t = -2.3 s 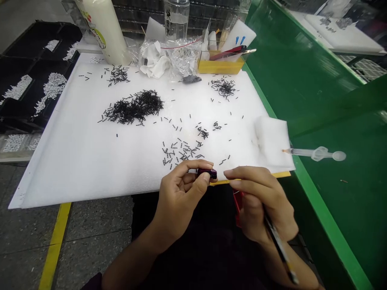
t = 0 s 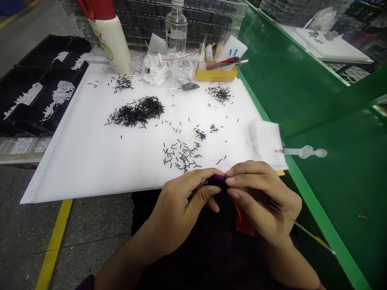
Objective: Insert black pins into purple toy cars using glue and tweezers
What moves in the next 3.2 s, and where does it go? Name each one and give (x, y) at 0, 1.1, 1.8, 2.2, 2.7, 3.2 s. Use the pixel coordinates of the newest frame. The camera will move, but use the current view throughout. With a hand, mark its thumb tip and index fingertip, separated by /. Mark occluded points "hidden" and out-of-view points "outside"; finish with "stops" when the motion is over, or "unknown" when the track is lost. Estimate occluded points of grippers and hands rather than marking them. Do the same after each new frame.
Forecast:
metal tweezers with yellow band: (295, 222) (264, 188) (261, 186) (274, 228) (272, 206) (268, 211)
left hand: (221, 184)/(230, 176) (216, 176)/(222, 170) (212, 177)/(221, 170) (213, 183)/(219, 171) (217, 182)/(225, 171) (217, 181)/(222, 170)
right hand: (225, 187)/(225, 179) (219, 179)/(221, 174) (217, 177)/(222, 170) (218, 190)/(218, 178) (221, 188)/(226, 170) (222, 186)/(228, 166)

